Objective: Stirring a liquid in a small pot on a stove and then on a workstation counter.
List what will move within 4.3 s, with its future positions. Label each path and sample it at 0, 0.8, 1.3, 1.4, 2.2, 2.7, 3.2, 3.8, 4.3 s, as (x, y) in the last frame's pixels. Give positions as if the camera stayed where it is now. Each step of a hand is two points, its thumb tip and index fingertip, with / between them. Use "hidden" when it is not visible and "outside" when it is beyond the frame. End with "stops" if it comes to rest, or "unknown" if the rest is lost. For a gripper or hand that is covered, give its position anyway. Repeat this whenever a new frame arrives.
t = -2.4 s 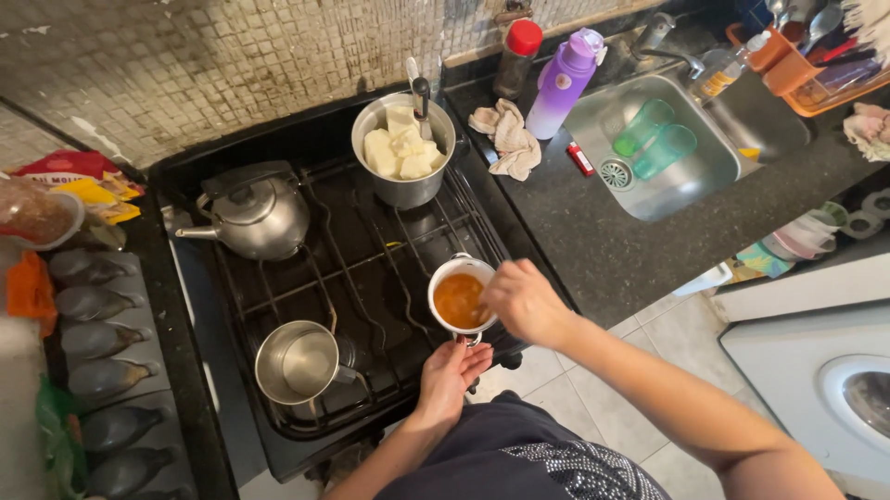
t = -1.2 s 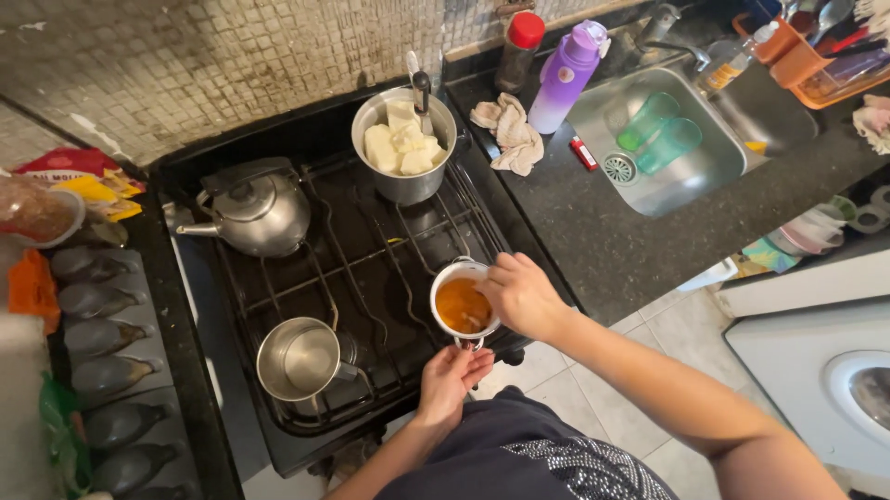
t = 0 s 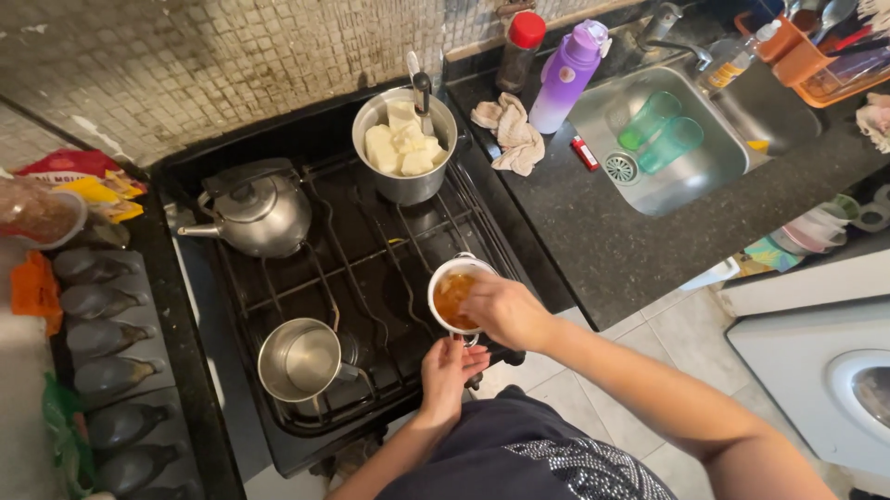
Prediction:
small wooden stirring stick: hidden (456, 286) (484, 313) (483, 301) (480, 295) (462, 295) hidden hidden (456, 290)
right hand: (477, 318)/(468, 311) (470, 321)/(460, 311) (502, 318)/(498, 312) (500, 305)/(501, 303) (498, 303)/(488, 298) (474, 316)/(469, 309) (468, 307)/(457, 298) (491, 303)/(488, 300) (474, 309)/(469, 302)

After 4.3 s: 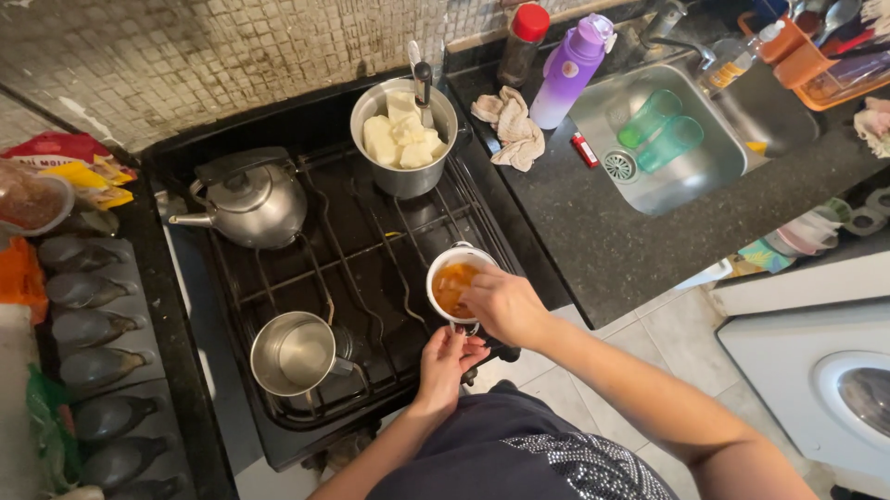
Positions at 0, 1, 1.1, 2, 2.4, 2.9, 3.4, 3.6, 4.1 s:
small wooden stirring stick: (455, 286) (457, 281) (461, 269) (483, 293) (481, 290) (479, 285) (477, 281) (481, 276) (492, 263)
left hand: (458, 327)/(469, 335) (444, 324)/(456, 334) (443, 323)/(456, 334) (452, 330)/(462, 333) (454, 328)/(466, 335) (455, 328)/(467, 336) (454, 326)/(466, 335) (459, 326)/(470, 334) (469, 371)/(476, 367)
right hand: (473, 306)/(468, 299) (476, 263)/(474, 263) (480, 254)/(479, 257) (496, 309)/(489, 303) (498, 310)/(492, 305) (467, 306)/(459, 297) (483, 284)/(484, 278) (478, 305)/(473, 299) (515, 267)/(507, 259)

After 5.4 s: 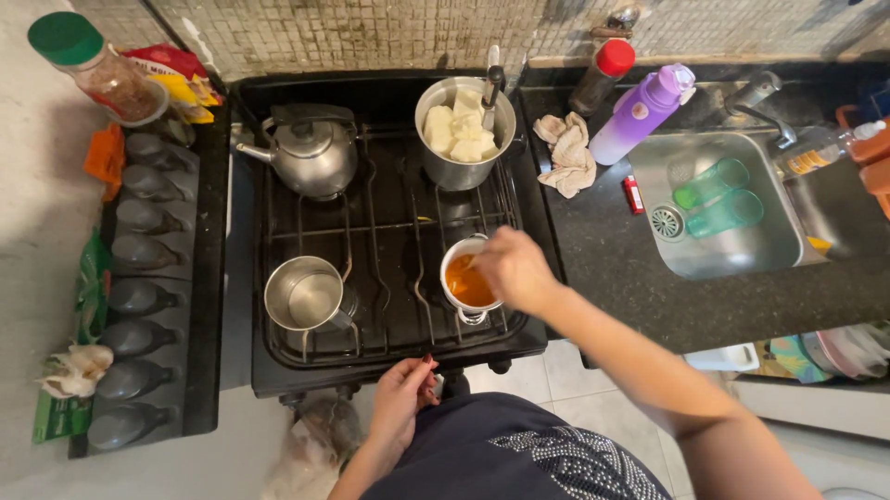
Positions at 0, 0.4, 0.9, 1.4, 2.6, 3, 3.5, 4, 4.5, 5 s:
small wooden stirring stick: (471, 262) (479, 271) (489, 281) (484, 266) (485, 286) (482, 272) (501, 284) (494, 287) (488, 290) (494, 294)
left hand: (425, 360)/(434, 366) (429, 362)/(439, 366) (471, 321)/(481, 325) (478, 340)/(486, 343) (471, 334)/(481, 334) (470, 330)/(481, 331) (475, 326)/(483, 325) (473, 322)/(480, 328) stops
right hand: (490, 275)/(479, 266) (481, 281)/(471, 277) (503, 289)/(491, 283) (500, 274)/(489, 267) (504, 294)/(492, 288) (496, 278)/(487, 271) (515, 288)/(509, 283) (486, 283)/(479, 279) (502, 300)/(491, 293) (508, 304)/(503, 298)

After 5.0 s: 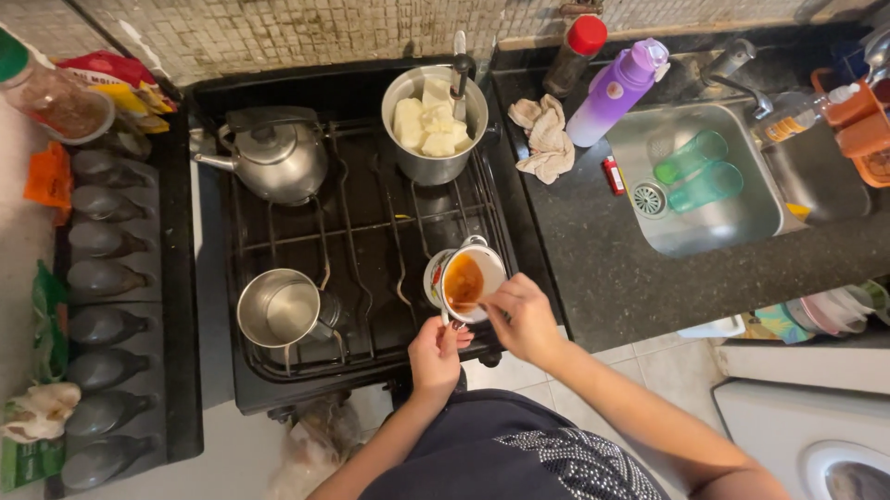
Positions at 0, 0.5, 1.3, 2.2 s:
small white enamel pot: (464, 282) (465, 280) (361, 334) (353, 357)
small wooden stirring stick: (470, 304) (485, 289) (406, 358) (406, 358)
large aluminum pot with white chunks: (434, 124) (434, 124) (434, 124) (468, 171)
left hand: (453, 323)/(459, 325) (449, 322)/(456, 322) (344, 404)/(349, 390) (341, 420)/(352, 410)
right hand: (489, 306)/(484, 300) (496, 303)/(490, 292) (505, 138)/(498, 128) (511, 216)/(512, 221)

